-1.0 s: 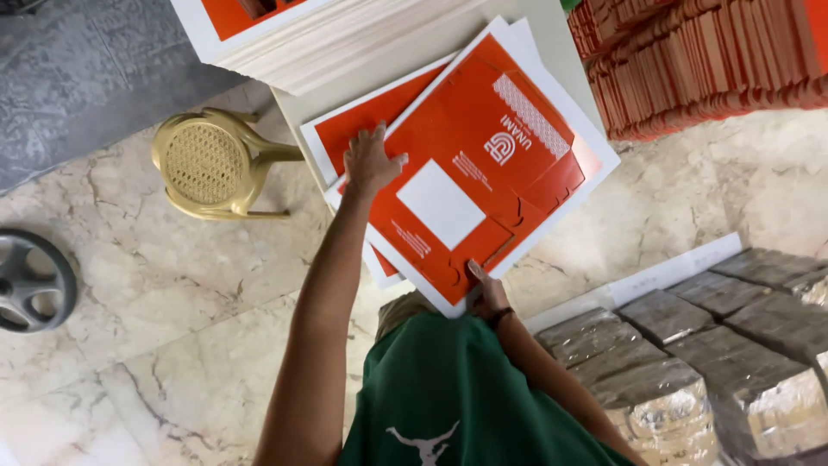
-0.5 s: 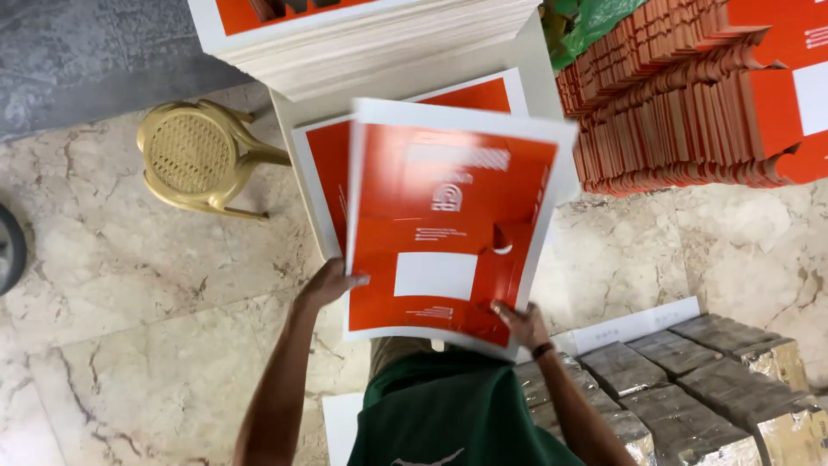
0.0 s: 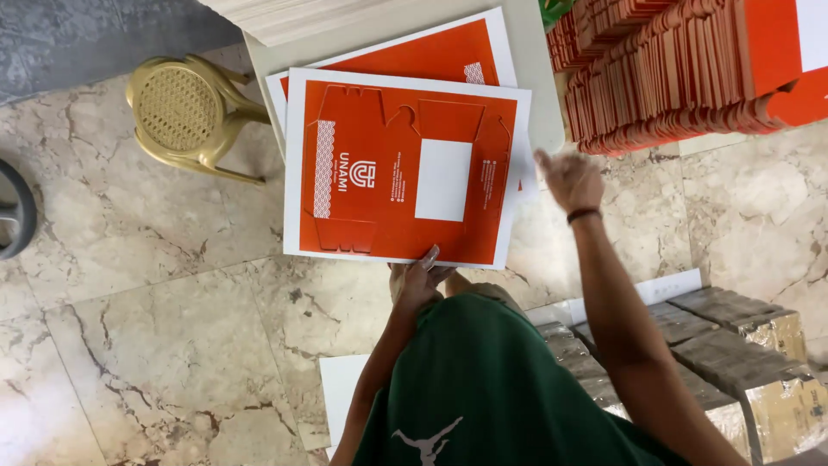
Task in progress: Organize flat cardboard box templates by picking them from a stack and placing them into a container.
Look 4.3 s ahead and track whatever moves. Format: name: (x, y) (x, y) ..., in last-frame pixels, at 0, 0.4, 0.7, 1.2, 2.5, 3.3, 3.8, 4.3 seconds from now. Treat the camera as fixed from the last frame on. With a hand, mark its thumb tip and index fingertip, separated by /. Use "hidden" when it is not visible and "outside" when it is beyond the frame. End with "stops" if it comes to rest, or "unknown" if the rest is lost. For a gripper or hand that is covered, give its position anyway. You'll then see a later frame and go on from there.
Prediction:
orange printed cardboard box template sheet: (405, 170) (406, 175) (394, 158) (394, 155) (410, 157) (411, 157) (413, 150) (415, 158)
left hand: (436, 239)/(434, 248) (456, 265)/(463, 249) (475, 217)/(484, 167) (460, 192)/(485, 156) (427, 222)/(435, 172) (423, 229)/(420, 163) (411, 212)/(424, 161) (406, 195)/(424, 158)
right hand: (534, 158)/(550, 171) (486, 212)/(488, 230) (483, 191)/(503, 202) (495, 175)/(499, 195) (444, 225)/(446, 230) (430, 221)/(441, 225) (435, 229)/(432, 226) (432, 219)/(438, 234)

